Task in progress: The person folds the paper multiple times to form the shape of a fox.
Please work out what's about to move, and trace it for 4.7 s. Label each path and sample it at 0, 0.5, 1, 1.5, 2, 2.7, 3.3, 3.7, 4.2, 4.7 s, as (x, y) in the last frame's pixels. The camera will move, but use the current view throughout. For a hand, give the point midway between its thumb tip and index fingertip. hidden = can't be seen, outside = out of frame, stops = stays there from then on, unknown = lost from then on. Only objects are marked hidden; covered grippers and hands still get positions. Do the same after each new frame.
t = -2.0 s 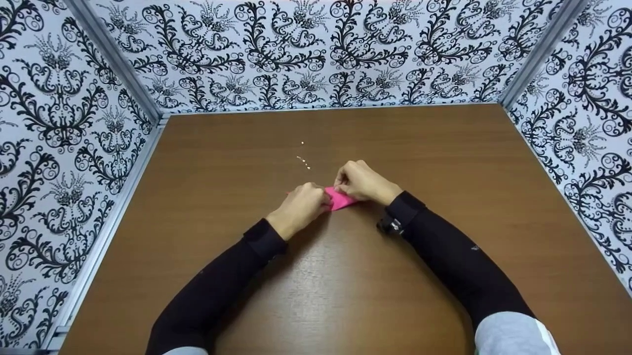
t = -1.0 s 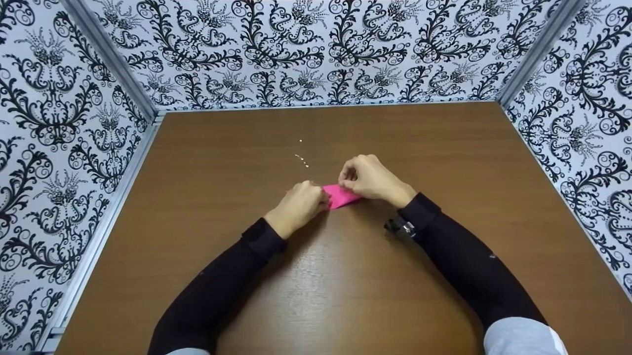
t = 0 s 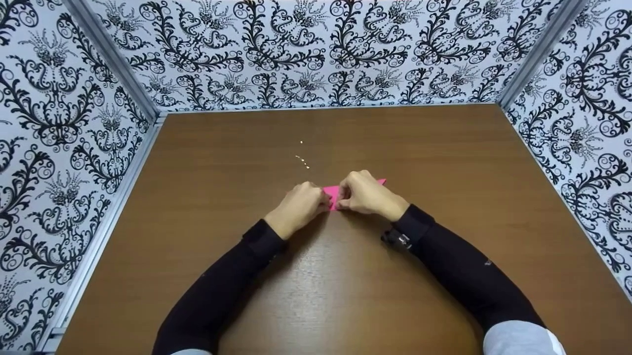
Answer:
right hand: (340, 208) (339, 209) (340, 210) (341, 210) (350, 208) (362, 206) (374, 204) (374, 203) (380, 183) (375, 185)

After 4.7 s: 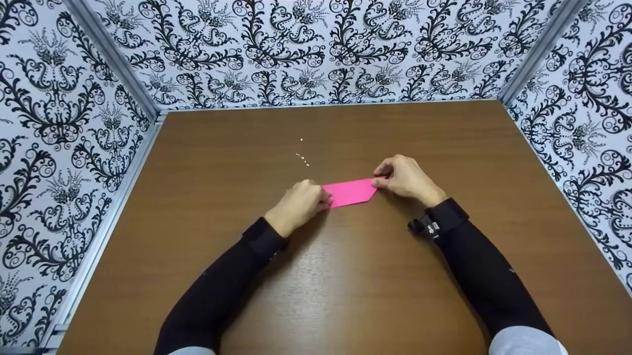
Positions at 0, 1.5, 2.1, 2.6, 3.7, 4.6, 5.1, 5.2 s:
pink origami paper: (340, 194) (340, 194) (339, 189) (339, 186) (336, 181) (331, 174) (327, 162) (328, 161)
left hand: (331, 209) (331, 209) (327, 198) (329, 183) (327, 181) (320, 178) (324, 166) (325, 165)
right hand: (375, 182) (377, 182) (378, 178) (376, 175) (366, 170) (362, 160) stops

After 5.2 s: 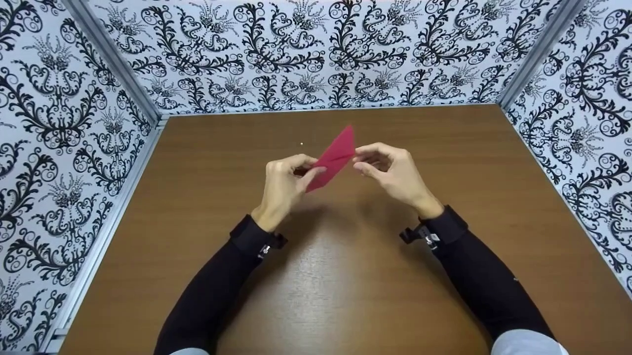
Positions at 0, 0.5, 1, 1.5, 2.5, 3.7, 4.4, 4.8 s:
pink origami paper: (328, 165) (333, 172) (333, 173) (333, 175) (331, 171) (332, 176) (333, 198) (337, 200)
left hand: (325, 169) (334, 176) (334, 176) (334, 175) (332, 172) (331, 179) (333, 195) (331, 195)
right hand: (357, 162) (360, 165) (355, 171) (345, 180) (337, 201) (357, 166) (362, 178) (368, 184)

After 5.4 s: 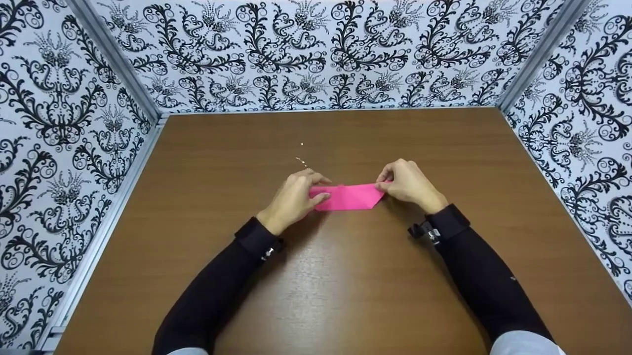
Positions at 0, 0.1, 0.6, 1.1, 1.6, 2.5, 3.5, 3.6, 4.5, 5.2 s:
left hand: (333, 193) (336, 197) (339, 213) stops
right hand: (378, 188) (379, 187) (379, 185) (384, 185) (386, 187) (383, 184) (366, 200) (365, 202) (359, 215) (356, 220)

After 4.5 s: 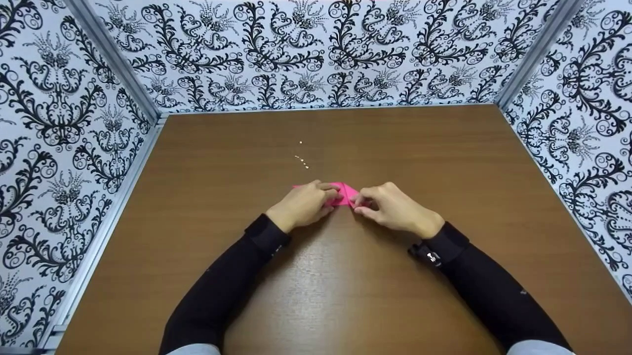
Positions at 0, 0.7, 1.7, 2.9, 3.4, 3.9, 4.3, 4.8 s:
right hand: (357, 212) (354, 217) (355, 218) (362, 190) (352, 189) stops

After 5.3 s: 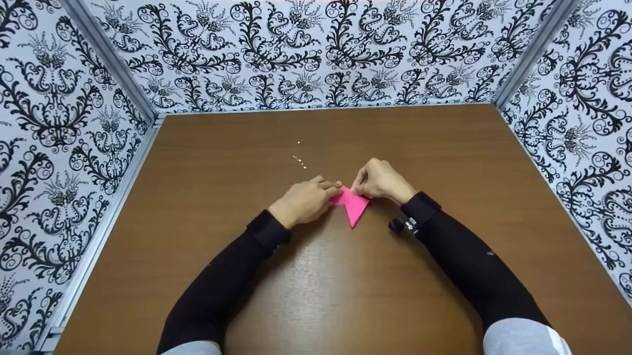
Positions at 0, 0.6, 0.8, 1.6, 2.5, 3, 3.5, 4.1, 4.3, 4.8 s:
left hand: (340, 200) (338, 200) (337, 200) (339, 200) (338, 199) (339, 201) (325, 195) (306, 192) stops
right hand: (355, 194) (365, 201) (368, 202) (369, 202) (352, 198) stops

